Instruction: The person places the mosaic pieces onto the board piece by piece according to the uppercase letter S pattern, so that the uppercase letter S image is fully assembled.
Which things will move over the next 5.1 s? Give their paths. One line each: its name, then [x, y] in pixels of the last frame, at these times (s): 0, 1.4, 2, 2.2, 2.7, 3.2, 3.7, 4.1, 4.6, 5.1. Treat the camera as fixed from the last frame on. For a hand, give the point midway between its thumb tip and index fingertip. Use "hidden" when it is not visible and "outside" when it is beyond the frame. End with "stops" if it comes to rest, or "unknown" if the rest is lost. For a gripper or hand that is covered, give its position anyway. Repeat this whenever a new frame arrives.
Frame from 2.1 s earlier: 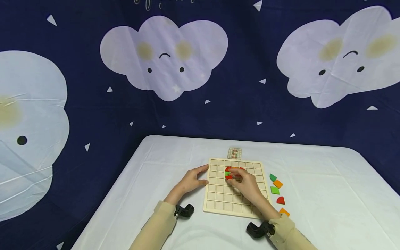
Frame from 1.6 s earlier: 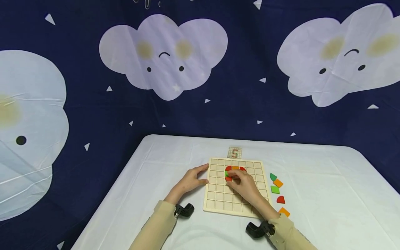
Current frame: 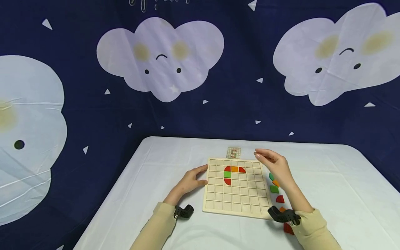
orange square piece: [276, 183] [277, 183] [277, 182] [278, 182] [278, 182] [278, 181] [277, 174] [262, 167] [243, 168] [237, 172]
right hand: [257, 154] [279, 180] [280, 181] [281, 181] [281, 181] [281, 179] [280, 172] [265, 165] [246, 166] [240, 171]

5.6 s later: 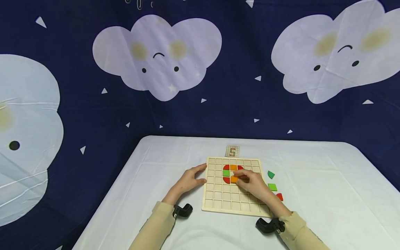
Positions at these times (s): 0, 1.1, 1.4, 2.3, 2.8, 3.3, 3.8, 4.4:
right hand: [236, 178] [235, 179] [235, 176] [265, 157] [276, 159] [273, 168] stops

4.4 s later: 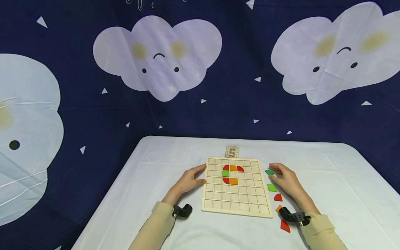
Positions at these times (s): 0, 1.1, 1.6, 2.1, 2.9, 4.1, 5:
dark green quarter-circle piece: [269, 172] [270, 168] [260, 166] [247, 173] [241, 181] stops
right hand: [271, 170] [270, 166] [260, 164] [245, 171] [240, 180] [257, 166] [274, 172]

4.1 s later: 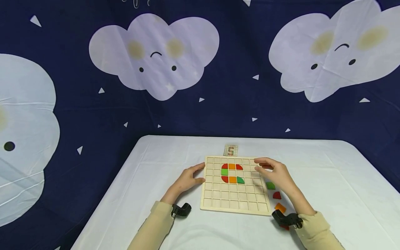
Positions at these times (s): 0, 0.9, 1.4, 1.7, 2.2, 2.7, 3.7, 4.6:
light green square piece: [271, 185] [271, 185] [271, 185] [271, 186] [270, 185] [272, 177] [244, 178] [242, 187]
right hand: [256, 164] [273, 170] [273, 180] [273, 184] [273, 184] [276, 176] [246, 177] [243, 186]

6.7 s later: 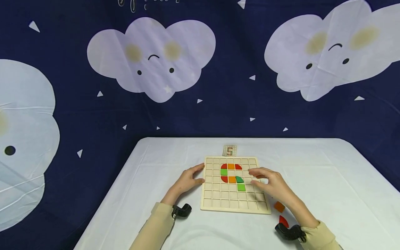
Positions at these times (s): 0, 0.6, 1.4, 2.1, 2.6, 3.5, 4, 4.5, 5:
right hand: [251, 177] [235, 177] [236, 178] [266, 168] [278, 187] [274, 193] stops

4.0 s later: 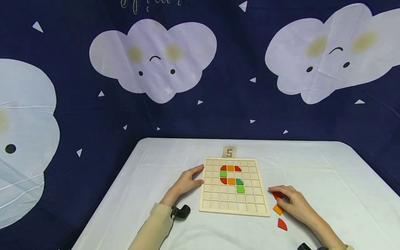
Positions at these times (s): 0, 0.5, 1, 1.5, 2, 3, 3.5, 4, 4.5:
red quarter-circle piece: [277, 195] [277, 195] [277, 195] [275, 196] [272, 187] [241, 197] stops
right hand: [274, 195] [276, 194] [275, 194] [274, 195] [272, 186] [239, 196] [239, 196] [241, 191] [272, 190]

